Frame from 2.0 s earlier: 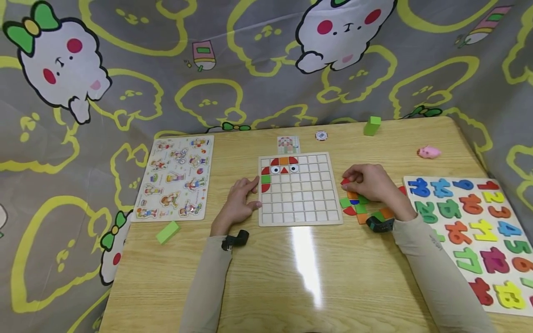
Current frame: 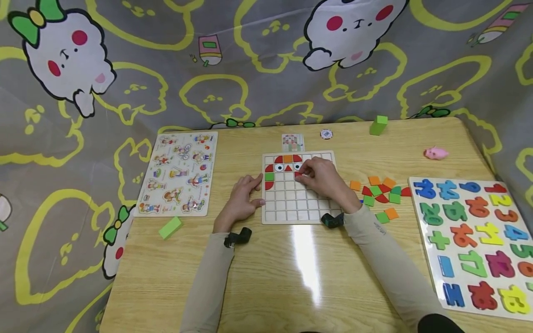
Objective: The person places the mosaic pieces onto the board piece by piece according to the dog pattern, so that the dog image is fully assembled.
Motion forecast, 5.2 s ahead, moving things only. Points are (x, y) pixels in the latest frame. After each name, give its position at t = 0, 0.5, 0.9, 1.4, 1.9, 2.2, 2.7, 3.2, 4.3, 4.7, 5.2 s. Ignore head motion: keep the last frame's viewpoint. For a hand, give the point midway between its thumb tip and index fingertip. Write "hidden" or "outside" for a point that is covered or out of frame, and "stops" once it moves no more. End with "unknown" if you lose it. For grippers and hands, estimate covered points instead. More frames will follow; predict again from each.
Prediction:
red quarter-circle tile: (367, 191) (367, 191) (367, 191) (365, 190) (363, 179) (342, 170) (304, 182) (299, 184) stops
right hand: (306, 176) (323, 168) (373, 182) (372, 191) (369, 179) (347, 172) (313, 181) (309, 182) (382, 186) (390, 188) (387, 189)

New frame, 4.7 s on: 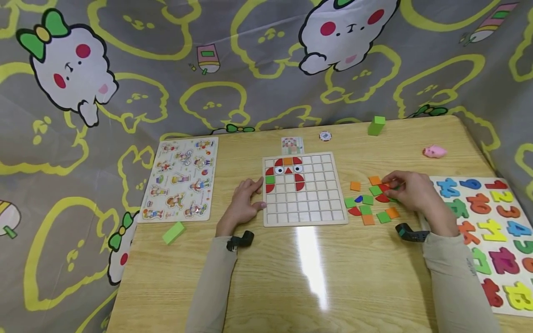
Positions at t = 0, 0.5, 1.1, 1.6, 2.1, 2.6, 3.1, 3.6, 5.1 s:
red quarter-circle tile: (385, 187) (381, 187) (352, 166) (295, 167) (281, 177) stops
red quarter-circle tile: (382, 198) (382, 198) (382, 198) (382, 198) (382, 198) (382, 198) (382, 199) (381, 200) (289, 185)
right hand: (389, 187) (386, 188) (357, 167) (307, 165) (289, 173) (287, 177) (341, 172) (386, 200) (297, 185)

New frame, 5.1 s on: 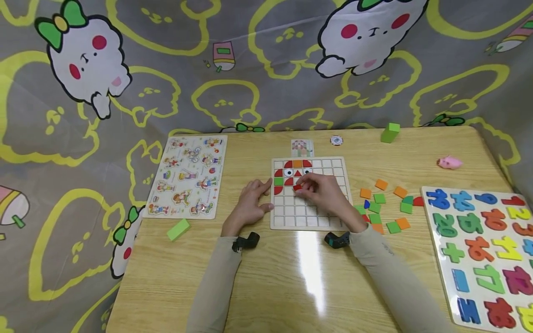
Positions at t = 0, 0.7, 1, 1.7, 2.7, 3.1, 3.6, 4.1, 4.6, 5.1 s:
orange square tile: (381, 185) (381, 185) (381, 185) (381, 185) (362, 173) (314, 183) (301, 190) stops
right hand: (306, 188) (295, 190) (295, 189) (335, 184) (367, 171) (322, 182) (308, 192) (309, 190) (350, 183) (384, 197)

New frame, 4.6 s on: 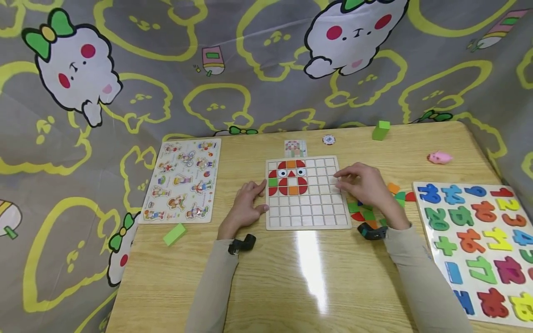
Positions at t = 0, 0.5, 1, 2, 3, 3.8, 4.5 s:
green square tile: (372, 194) (373, 193) (363, 182) (295, 198) stops
right hand: (342, 181) (376, 194) (368, 179) (303, 199) (355, 190) (375, 200) (372, 203)

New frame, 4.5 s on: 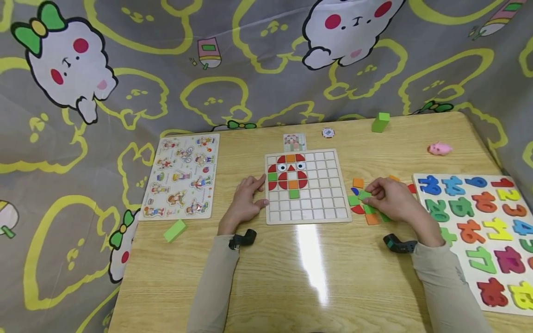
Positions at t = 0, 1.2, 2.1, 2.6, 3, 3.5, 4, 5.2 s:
green square tile: (365, 196) (296, 204) stops
green square tile: (353, 200) (353, 200) (354, 199) (354, 198) (355, 196) (329, 194) (299, 214) (296, 213)
right hand: (372, 196) (302, 205) (346, 198) (358, 200) (360, 196) (339, 191) (308, 215) (304, 213)

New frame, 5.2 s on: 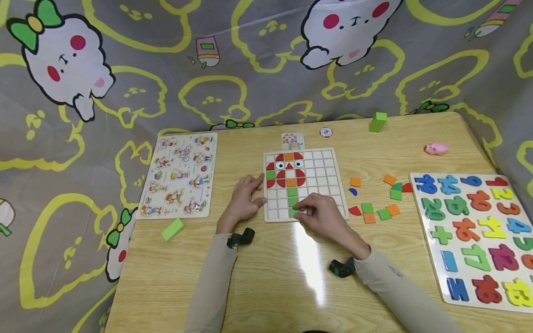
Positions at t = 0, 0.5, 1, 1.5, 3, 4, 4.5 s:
orange square tile: (355, 182) (355, 182) (355, 182) (353, 176) (302, 192) stops
orange square tile: (390, 179) (390, 179) (390, 179) (390, 179) (390, 179) (388, 179) (344, 179)
right hand: (302, 212) (335, 192) (364, 183) (359, 173) (318, 188) (394, 178) (352, 179)

